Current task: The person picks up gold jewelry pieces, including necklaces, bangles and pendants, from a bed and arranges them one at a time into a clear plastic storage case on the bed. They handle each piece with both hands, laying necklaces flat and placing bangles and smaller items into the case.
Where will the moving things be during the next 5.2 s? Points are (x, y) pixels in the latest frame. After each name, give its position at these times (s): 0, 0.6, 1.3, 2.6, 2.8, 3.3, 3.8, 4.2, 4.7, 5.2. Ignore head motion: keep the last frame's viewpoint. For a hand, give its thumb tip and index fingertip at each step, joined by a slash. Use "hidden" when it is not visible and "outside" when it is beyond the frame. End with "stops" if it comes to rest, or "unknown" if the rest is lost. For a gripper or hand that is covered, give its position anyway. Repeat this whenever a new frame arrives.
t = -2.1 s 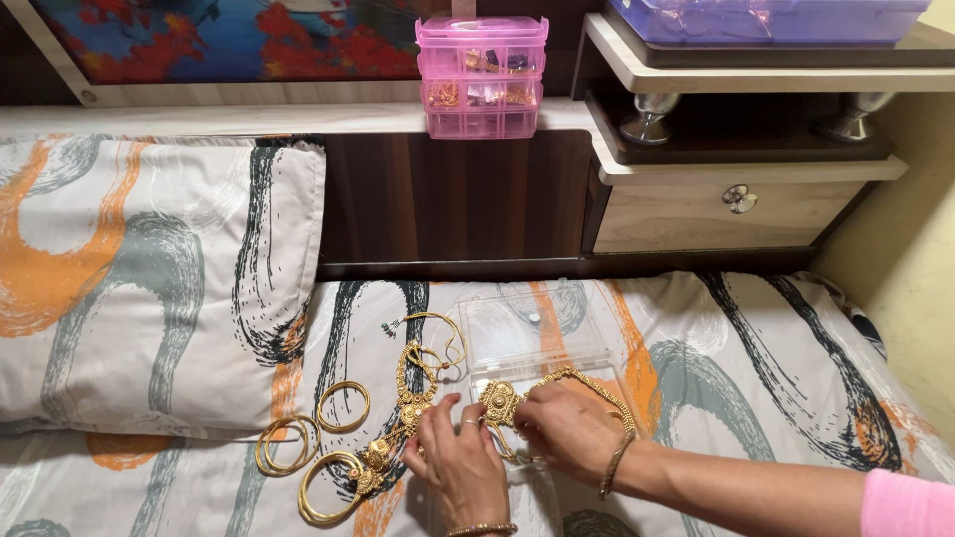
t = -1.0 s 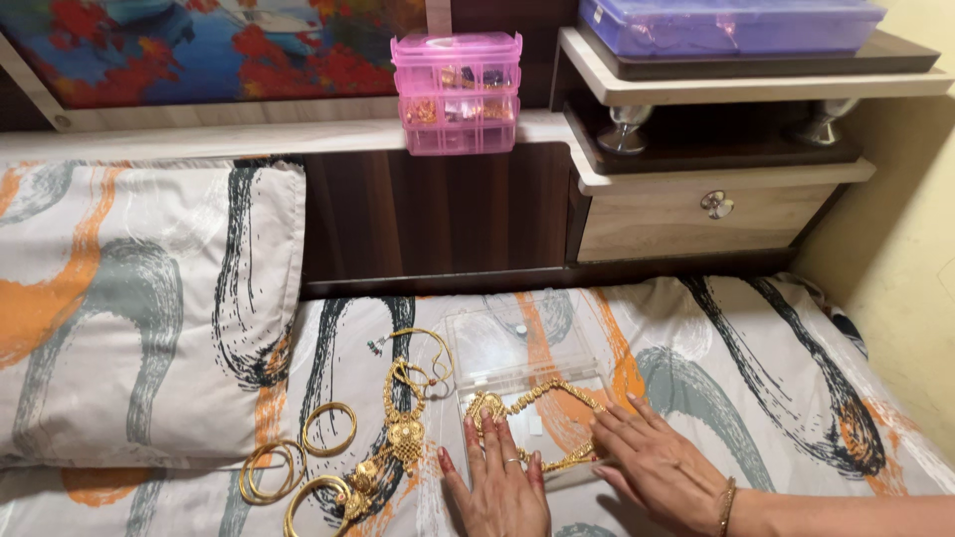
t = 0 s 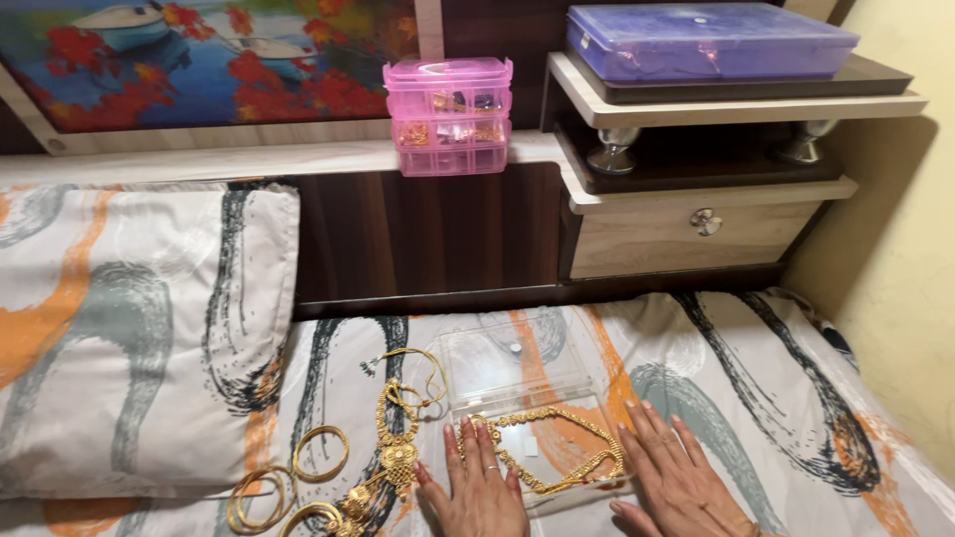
long gold necklace with large pendant: (537, 445) (535, 441) (529, 443) (507, 442) stops
gold necklace with drawstring cord: (398, 430) (398, 430) (398, 430) (398, 430) (398, 430) (386, 391) (410, 408) (435, 404) (475, 390) (518, 371)
left hand: (514, 452)/(479, 409) (567, 502)/(546, 467) (585, 489)/(575, 456) (511, 471)/(491, 434) (440, 472)/(419, 442) (389, 424)/(389, 388) (412, 347)/(412, 344) (436, 331)/(442, 324) (472, 295)/(470, 298) (519, 326)/(509, 330)
right hand: (612, 506)/(628, 425) (624, 477)/(625, 461) (608, 454)/(613, 439) (542, 455)/(534, 429) (498, 479)/(490, 452) (445, 452)/(434, 427) (451, 347)/(432, 320) (443, 316)/(448, 309) (468, 288)/(476, 273) (522, 243)/(527, 232)

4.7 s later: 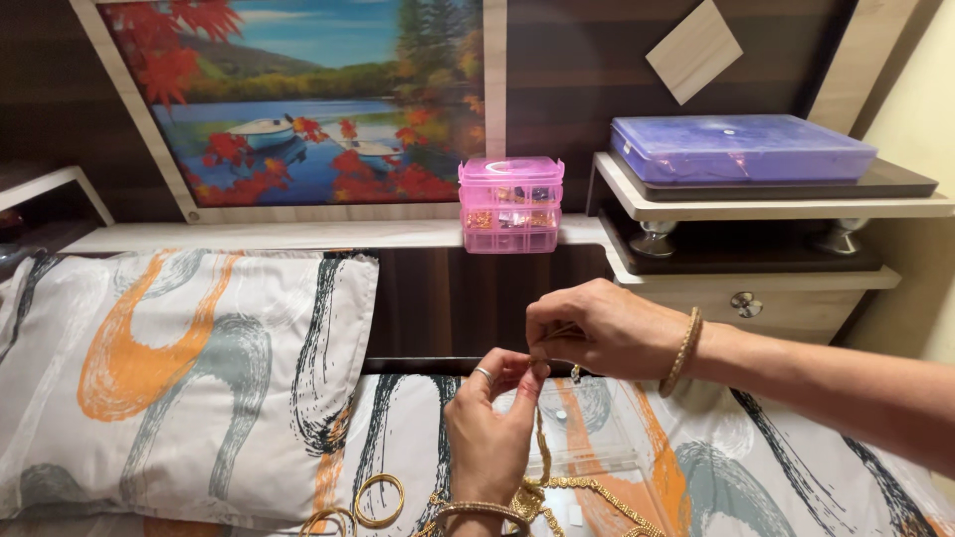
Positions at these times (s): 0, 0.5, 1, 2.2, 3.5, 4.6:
gold necklace with drawstring cord: (542, 447) (579, 434) (586, 445) (614, 462) (629, 472) (595, 503)
left hand: (540, 366)/(537, 368) (578, 396)/(568, 399) (595, 455)/(580, 424) (599, 430)/(604, 412) (616, 422)/(629, 416) (522, 469)/(527, 466)
right hand: (538, 360)/(544, 347) (584, 326)/(588, 317) (603, 332)/(605, 337) (622, 430)/(583, 411) (612, 404)/(604, 402) (609, 496)/(601, 486)

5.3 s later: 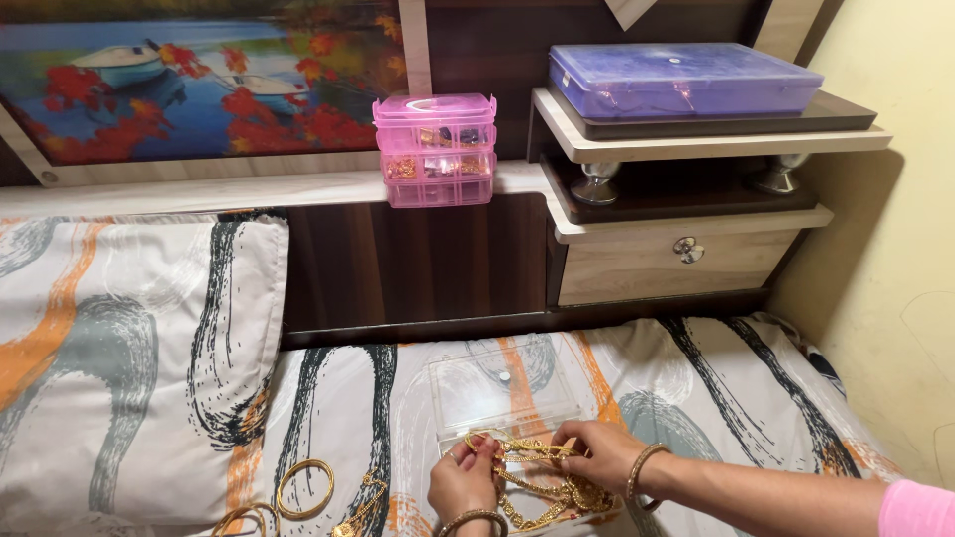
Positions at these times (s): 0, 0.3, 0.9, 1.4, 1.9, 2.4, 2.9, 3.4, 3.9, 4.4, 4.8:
gold necklace with drawstring cord: (540, 467) (542, 469) (545, 469) (555, 467) (551, 469) (515, 486) stops
pair of thick gold bangles: hidden hidden hidden outside outside outside outside outside (378, 516) (458, 469) (495, 489)
left hand: (489, 443)/(486, 444) (490, 445)/(474, 436) (499, 495)/(488, 449) (587, 500)/(562, 452) (570, 488)/(531, 443) (428, 506)/(413, 472) outside outside (360, 496)/(382, 483) (446, 461)/(463, 457) (463, 477)/(468, 481)
right hand: (563, 463)/(558, 453) (570, 463)/(557, 446) (601, 459)/(577, 438) (591, 458)/(591, 449) (588, 462)/(583, 453) (552, 466)/(537, 452) outside/(416, 521) outside/(393, 525) outside/(359, 467) (470, 513)/(468, 488) (517, 509)/(520, 495)

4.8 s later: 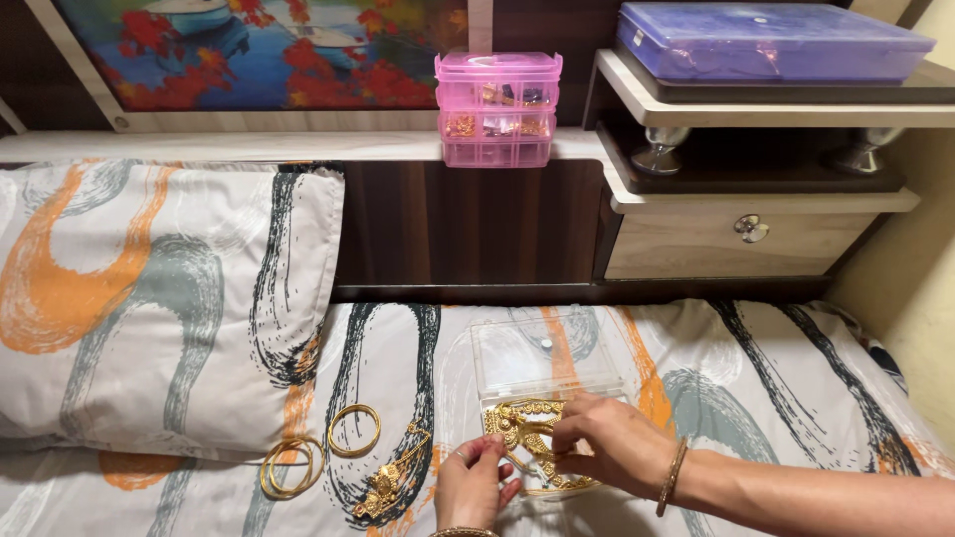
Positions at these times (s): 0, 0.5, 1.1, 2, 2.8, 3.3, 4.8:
pair of thick gold bangles: (539, 445) (511, 458) stops
set of thin gold bangles: (291, 467) (291, 467) (291, 467) (291, 467) (296, 458) (316, 455) (549, 418)
stacked gold bangles: (354, 430) (354, 430) (354, 430) (354, 430) (351, 426) (359, 441) (561, 411)
left hand: (500, 435)/(504, 440) (481, 457)/(488, 453) (481, 462)/(489, 457) (424, 465)/(422, 455) (305, 476)/(299, 472) (327, 466)/(314, 458) (536, 380)/(521, 374)
right hand: (558, 466)/(561, 454) (536, 480)/(537, 473) (547, 474)/(538, 466) (541, 471)/(506, 458) (387, 463)/(351, 433) (365, 460)/(358, 458) (566, 453)/(538, 368)

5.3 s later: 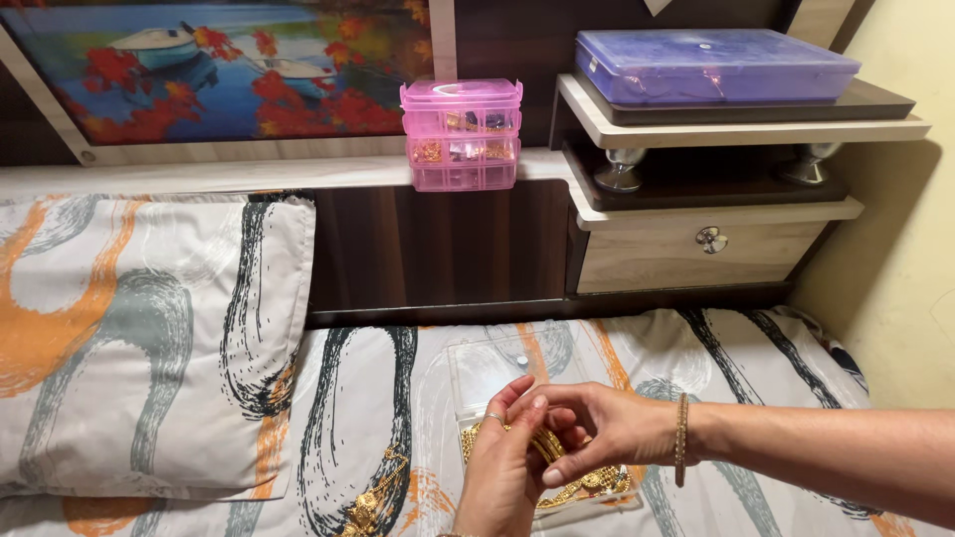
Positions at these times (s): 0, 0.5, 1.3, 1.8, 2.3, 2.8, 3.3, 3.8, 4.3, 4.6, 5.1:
set of thin gold bangles: (543, 446) (540, 441) (546, 444) (542, 439) (556, 430) (586, 415) (572, 441) (578, 440) (574, 436) stops
stacked gold bangles: (552, 443) (551, 438) (559, 440) (554, 435) (566, 428) (593, 411) (580, 437) (585, 435) stops
left hand: (535, 400)/(530, 381) (520, 389)/(535, 376) (532, 409)/(513, 374) (546, 410)/(520, 373) (558, 411)/(528, 392) (521, 435)/(498, 420) (553, 454)/(546, 433) (563, 451)/(552, 430) stops
right hand: (549, 481)/(507, 426) (551, 491)/(511, 426) (563, 478)/(510, 412) (556, 480)/(508, 418) (567, 473)/(529, 414) (594, 449)/(564, 400) (596, 453)/(558, 422) (602, 453)/(557, 418) (594, 456)/(560, 417) (601, 457)/(560, 415) (600, 442)/(564, 403)

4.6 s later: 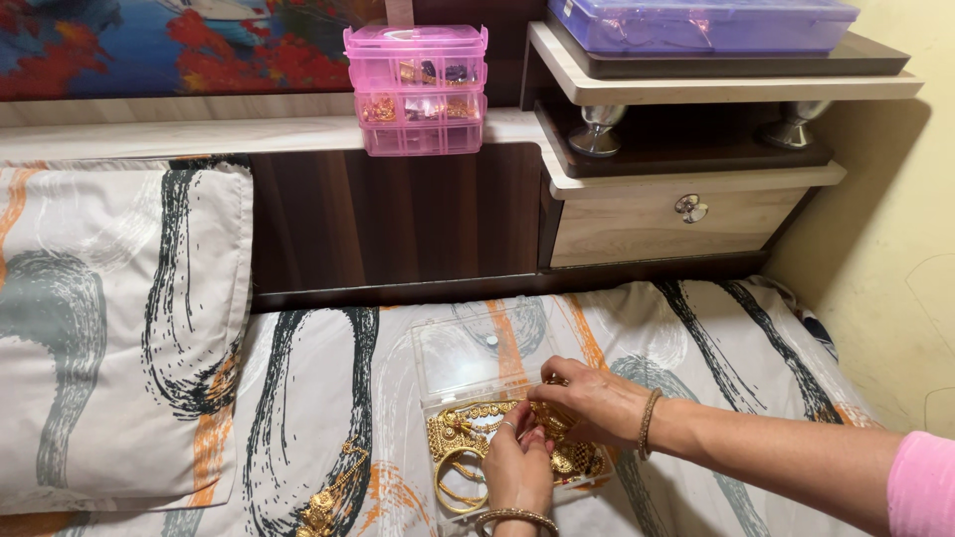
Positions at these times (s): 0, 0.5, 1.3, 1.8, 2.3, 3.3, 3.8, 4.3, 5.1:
set of thin gold bangles: (548, 416) (549, 414) (547, 410) (548, 410) (556, 408) (513, 420) (499, 403) (493, 425) (491, 426)
left hand: (535, 431)/(525, 404) (536, 434)/(525, 406) (517, 420)/(518, 413) (526, 435)/(533, 420) (532, 435)/(535, 419) (501, 412)/(489, 406) (474, 410)/(471, 405) (431, 429)/(424, 418) (441, 433)/(433, 425)
right hand: (574, 441)/(531, 398) (573, 424)/(535, 385) (566, 436)/(530, 386) (562, 444)/(562, 419) (568, 436)/(565, 419) (529, 447)/(526, 429) (511, 435)/(512, 425) (518, 450)/(518, 453) (503, 460)/(509, 451)

